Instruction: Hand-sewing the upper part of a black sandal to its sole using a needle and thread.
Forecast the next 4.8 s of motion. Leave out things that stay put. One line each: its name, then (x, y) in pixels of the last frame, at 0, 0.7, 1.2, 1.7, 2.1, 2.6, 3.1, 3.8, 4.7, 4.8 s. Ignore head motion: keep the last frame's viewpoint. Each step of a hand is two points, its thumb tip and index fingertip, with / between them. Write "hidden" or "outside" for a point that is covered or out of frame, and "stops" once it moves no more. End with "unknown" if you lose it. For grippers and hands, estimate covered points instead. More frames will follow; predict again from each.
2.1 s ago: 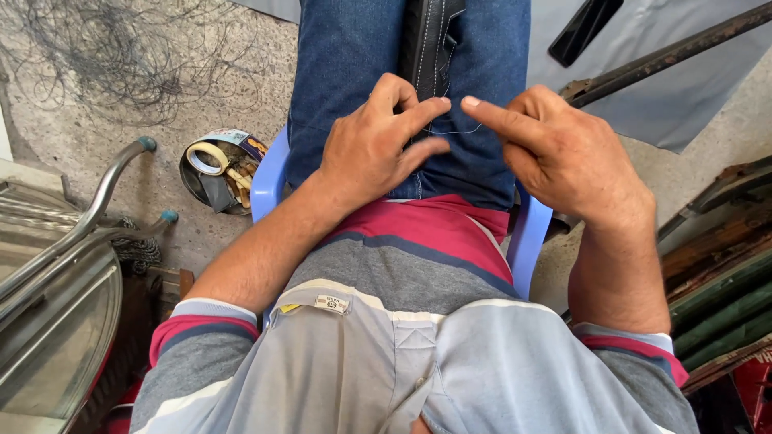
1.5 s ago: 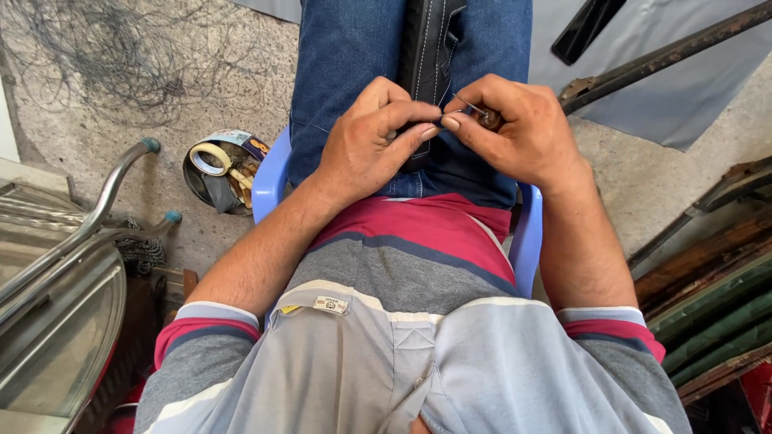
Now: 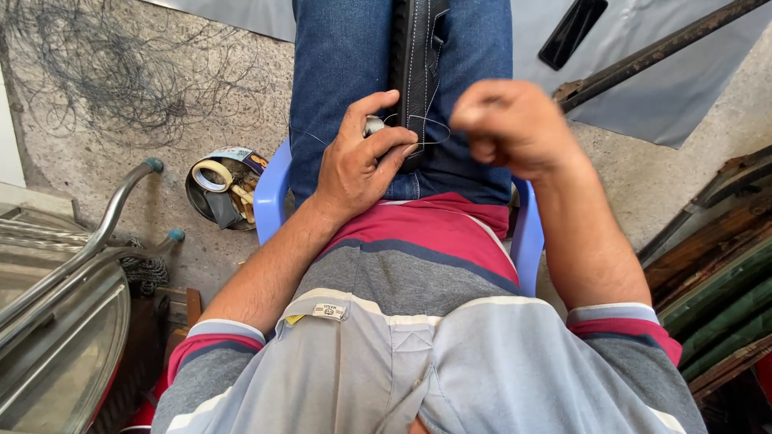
black sandal: (415, 65) (430, 53) (430, 53) (426, 53) (424, 62) (415, 61) (414, 59) (418, 58) (420, 53) (414, 57)
sewing awl with dark handle: hidden (473, 117) (466, 101) (463, 98) (462, 101) (480, 66) (427, 102) hidden (431, 103) (423, 103)
white sewing thread: (432, 124) (435, 124) (431, 118) (429, 100) (426, 99) (419, 114) (414, 110) (384, 116) (398, 116) (390, 122)
left hand: (409, 147)/(412, 142) (388, 131)/(400, 111) (386, 135)/(392, 132) (413, 151)/(402, 84) (388, 133)/(406, 88) (328, 88)/(300, 33) (372, 93)/(346, 20) (405, 134)/(404, 58) (397, 127)/(398, 91) (371, 134)/(375, 126)
right hand: (464, 112)/(469, 118) (450, 110)/(449, 100) (439, 90)/(440, 87) (434, 85)/(437, 80) (431, 89)/(435, 81) (496, 105)/(477, 65) (456, 111)/(422, 95) (443, 122)/(419, 97) (441, 110)/(428, 97) (439, 107)/(420, 98)

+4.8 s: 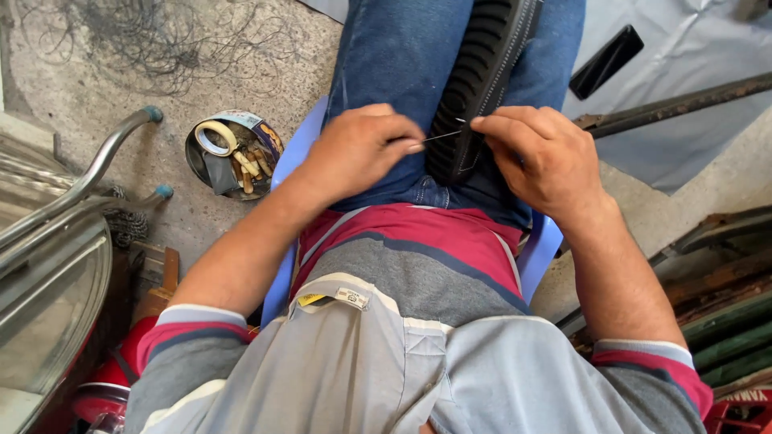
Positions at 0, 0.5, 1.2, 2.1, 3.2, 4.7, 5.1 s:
black sandal: (482, 77) (484, 78) (493, 78) (496, 65) (493, 73) stops
sewing awl with dark handle: (480, 125) (481, 122) (531, 129) (493, 151) (524, 127) (486, 122) (488, 122)
white sewing thread: (442, 136) (453, 127) (503, 139) (477, 137) (503, 121) (453, 124) (453, 124)
left hand: (420, 144)/(424, 137) (438, 129)/(437, 100) (483, 155)/(499, 92) (464, 157)/(468, 153) (448, 179)/(468, 155) (457, 141)/(481, 75) (461, 143)/(482, 78)
right hand: (494, 132)/(479, 121) (492, 134)/(486, 106) (551, 151)/(541, 103) (487, 155)/(494, 144) (498, 106)/(501, 99) (521, 132)/(487, 111) (520, 134)/(488, 112)

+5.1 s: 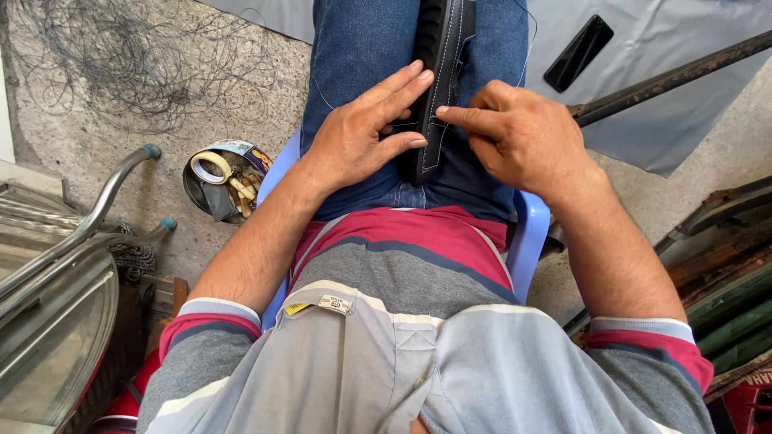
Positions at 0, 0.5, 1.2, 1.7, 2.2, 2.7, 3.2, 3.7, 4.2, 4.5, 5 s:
black sandal: (443, 75) (439, 72) (444, 67) (442, 75) (437, 72) (426, 71) (437, 82) (441, 75) (440, 73) (446, 72) (449, 71)
sewing awl with dark handle: (444, 121) hidden hidden hidden hidden (429, 118) (437, 122) (439, 114) (503, 98) (504, 140) (460, 132)
white sewing thread: (410, 124) (410, 124) (410, 124) (410, 124) (410, 124) (412, 122) (414, 119) (416, 117) (462, 109) (469, 114) (439, 128)
left hand: (421, 143)/(428, 80) (428, 144)/(435, 79) (438, 164)/(438, 81) (434, 150)/(438, 81) (434, 156)/(431, 80) (409, 140)/(410, 91) (381, 156)/(389, 152) (411, 132)/(406, 101) (426, 140)/(443, 86) (451, 129)/(452, 112) (430, 145)/(433, 138)
right hand: (476, 128)/(441, 111) (461, 121)/(440, 113) (460, 133)/(447, 118) (473, 136)/(444, 115) (457, 123)/(435, 110) (447, 132)/(430, 109) (451, 136)/(435, 109) (449, 130)/(439, 102) (524, 129)/(503, 90) (496, 156)/(497, 96) (455, 133)/(460, 125)

